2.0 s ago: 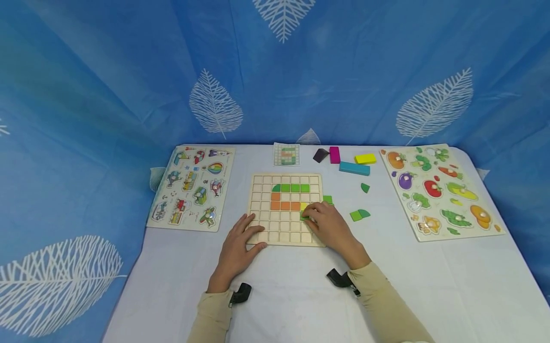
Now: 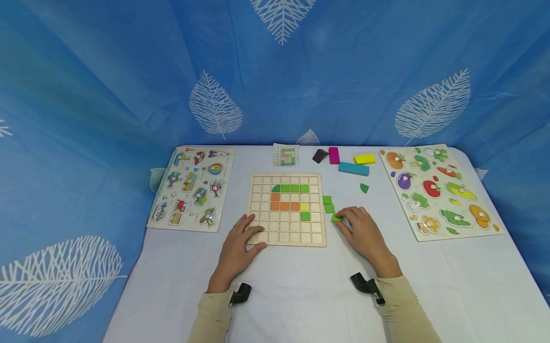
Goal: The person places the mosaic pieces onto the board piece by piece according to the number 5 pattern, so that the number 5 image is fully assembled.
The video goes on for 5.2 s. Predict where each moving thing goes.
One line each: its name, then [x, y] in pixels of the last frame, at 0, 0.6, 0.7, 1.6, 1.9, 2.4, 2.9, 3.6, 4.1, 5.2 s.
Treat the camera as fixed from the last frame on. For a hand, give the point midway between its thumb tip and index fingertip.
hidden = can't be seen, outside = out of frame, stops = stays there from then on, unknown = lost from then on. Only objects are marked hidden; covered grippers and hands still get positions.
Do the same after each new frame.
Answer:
light green square tile: [337, 218] [308, 226] stops
dark green quarter-circle tile: [364, 213] [364, 213] [364, 213] [364, 213] [362, 214] [360, 216] [358, 219] [357, 221] [356, 217] [305, 237]
right hand: [338, 221] [309, 230] [307, 231] [312, 231] [344, 219] [364, 214] [360, 218] [357, 219] [354, 217] [305, 238]

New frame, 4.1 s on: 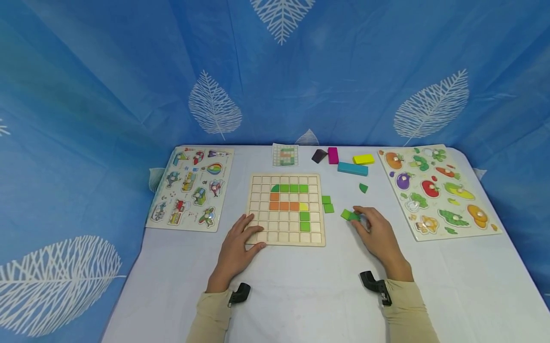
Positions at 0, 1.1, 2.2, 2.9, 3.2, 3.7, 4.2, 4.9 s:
dark green quarter-circle tile: [355, 217] [304, 237] stops
light green square tile: [346, 215] [346, 215] [347, 214] [302, 230] [293, 235] stops
right hand: [353, 216] [304, 238] [351, 216] [306, 235] [295, 240] [295, 242] [296, 242] [330, 217]

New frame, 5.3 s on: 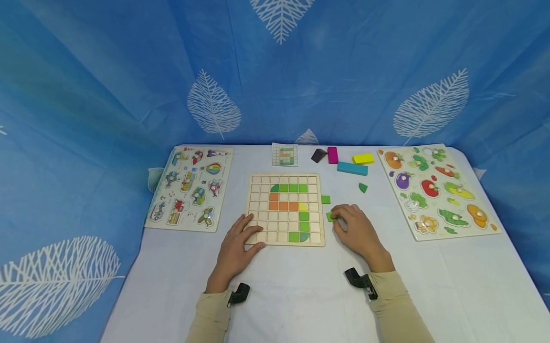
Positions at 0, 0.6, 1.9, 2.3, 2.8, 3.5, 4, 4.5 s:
light green square tile: [331, 216] [301, 228] [283, 237] stops
dark green quarter-circle tile: [363, 188] [363, 188] [363, 188] [363, 188] [363, 188] [304, 214] [271, 236] [272, 235]
right hand: [336, 220] [304, 233] [322, 215] [368, 188] [368, 186] [308, 215] [271, 241] [273, 240]

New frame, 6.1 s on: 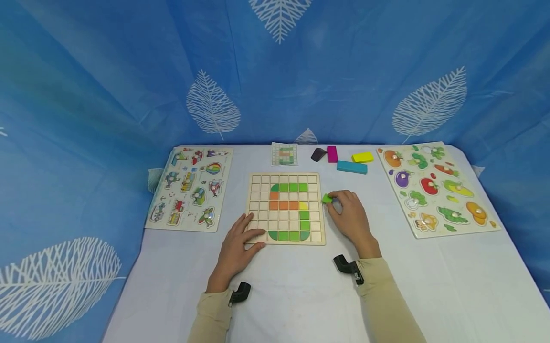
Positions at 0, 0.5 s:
light green square tile: [327, 199] [277, 225]
right hand: [329, 201] [279, 227]

